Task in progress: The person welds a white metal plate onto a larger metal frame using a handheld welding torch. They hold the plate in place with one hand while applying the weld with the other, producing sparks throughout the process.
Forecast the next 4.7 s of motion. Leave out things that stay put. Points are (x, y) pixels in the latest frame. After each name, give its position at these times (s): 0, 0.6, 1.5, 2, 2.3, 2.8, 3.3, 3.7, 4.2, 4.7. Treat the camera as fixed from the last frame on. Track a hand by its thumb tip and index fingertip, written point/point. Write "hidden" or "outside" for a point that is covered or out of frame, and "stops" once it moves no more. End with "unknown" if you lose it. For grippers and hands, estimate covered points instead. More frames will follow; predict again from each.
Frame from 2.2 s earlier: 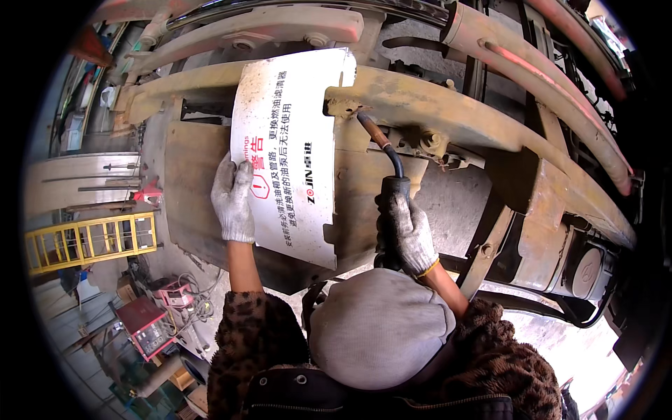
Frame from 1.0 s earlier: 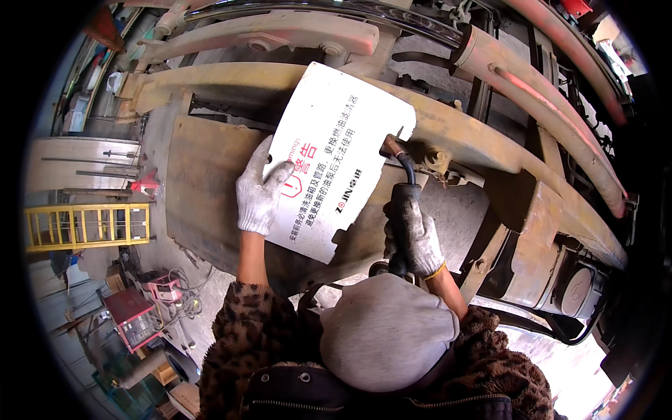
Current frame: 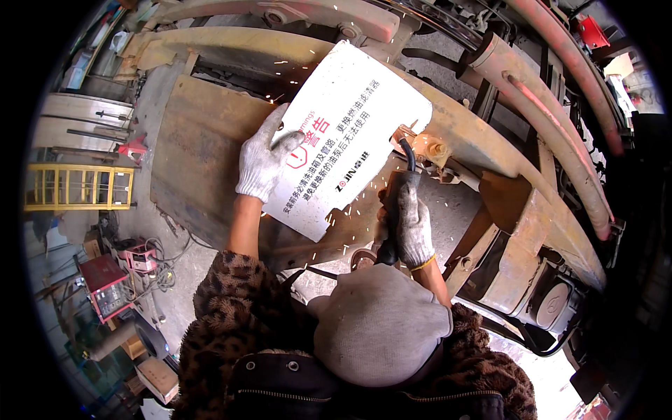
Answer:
white plate with printed warning: (341, 140) (319, 140) (329, 139) (335, 139) (326, 139) (325, 140) (332, 141) (332, 140) (338, 141) (344, 144)
left hand: (300, 135)/(285, 107) (269, 131)/(254, 111) unknown

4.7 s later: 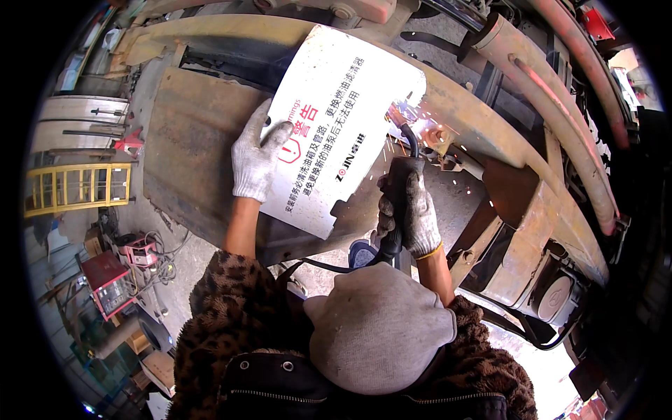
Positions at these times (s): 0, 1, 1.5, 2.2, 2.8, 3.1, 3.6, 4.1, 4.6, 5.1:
white plate with printed warning: (339, 131) (341, 131) (340, 130) (325, 132) (313, 133) (326, 135) (330, 134) (335, 134) (337, 134) (317, 132)

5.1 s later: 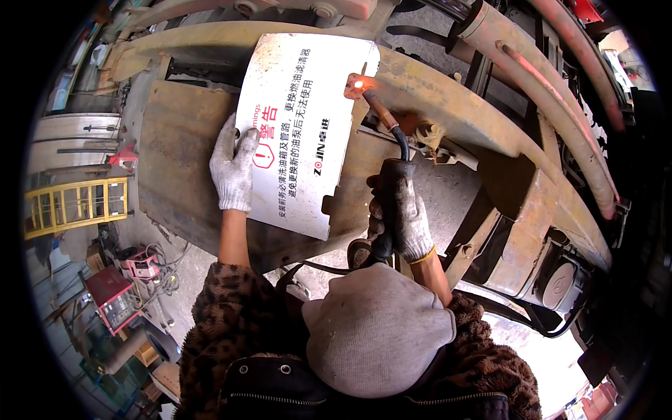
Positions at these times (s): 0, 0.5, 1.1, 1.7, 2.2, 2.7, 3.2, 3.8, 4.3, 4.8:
white plate with printed warning: (303, 133) (310, 135) (324, 136) (328, 135) (329, 135) (329, 136) (329, 135) (311, 136) (310, 136) (323, 137)
left hand: (254, 129)/(237, 116) (259, 131)/(242, 114) (271, 134)/(252, 114) (276, 136)/(258, 117) (278, 136)/(260, 117) (280, 135)/(261, 116) (278, 134)/(261, 116) (259, 134)/(243, 117) (260, 134)/(243, 118) (272, 136)/(253, 116)

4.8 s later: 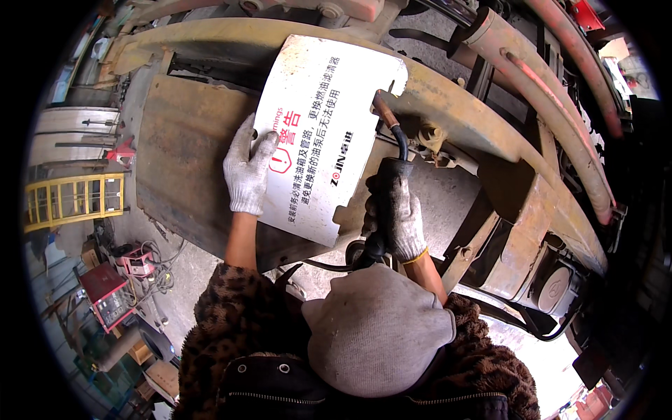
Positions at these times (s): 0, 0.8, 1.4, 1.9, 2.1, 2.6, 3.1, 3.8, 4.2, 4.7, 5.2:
left hand: (275, 135)/(256, 115) (283, 139)/(264, 119) (284, 138)/(264, 121) (284, 138)/(265, 119) (284, 137)/(265, 117) (263, 136)/(245, 119) (283, 140)/(265, 120) (285, 140)/(266, 120) (285, 140)/(266, 120) (287, 141)/(266, 120) (292, 142)/(270, 122)

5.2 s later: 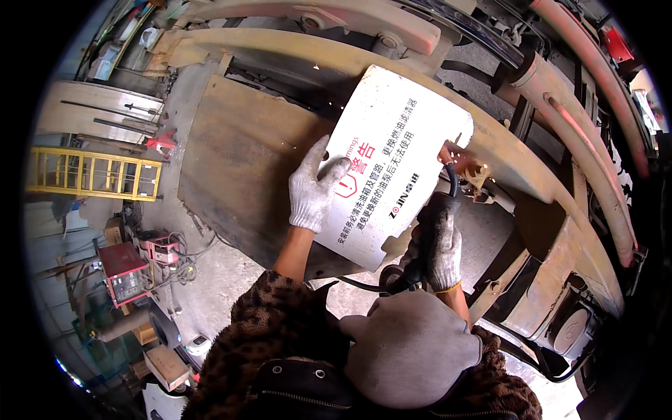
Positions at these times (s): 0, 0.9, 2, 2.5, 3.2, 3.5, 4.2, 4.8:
white plate with printed warning: (388, 166) (360, 159) (388, 170) (388, 170) (388, 170) (389, 170) (382, 168) (377, 166)
left hand: (346, 162)/(326, 140) (315, 153)/(300, 138) (342, 163)/(324, 141) (341, 163)/(321, 141) (341, 164)/(323, 141) (343, 163)/(323, 141) (338, 160)/(319, 138) (331, 158)/(311, 139)

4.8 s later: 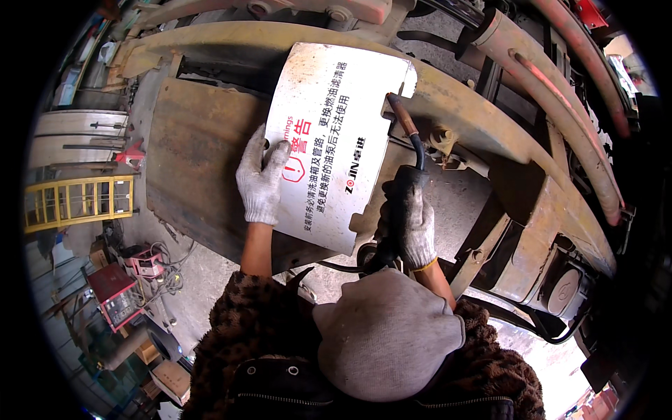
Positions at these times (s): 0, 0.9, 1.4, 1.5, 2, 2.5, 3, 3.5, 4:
white plate with printed warning: (336, 145) (350, 148) (347, 148) (349, 146) (348, 148) (344, 149) (332, 144) (334, 145) (361, 149)
left hand: (286, 144)/(265, 127) (300, 147)/(278, 127) (298, 148)/(276, 126) (299, 147)/(278, 126) (298, 148)/(279, 127) (294, 148)/(277, 128) (287, 146)/(270, 132) (287, 145)/(268, 129) (309, 149)/(288, 132)

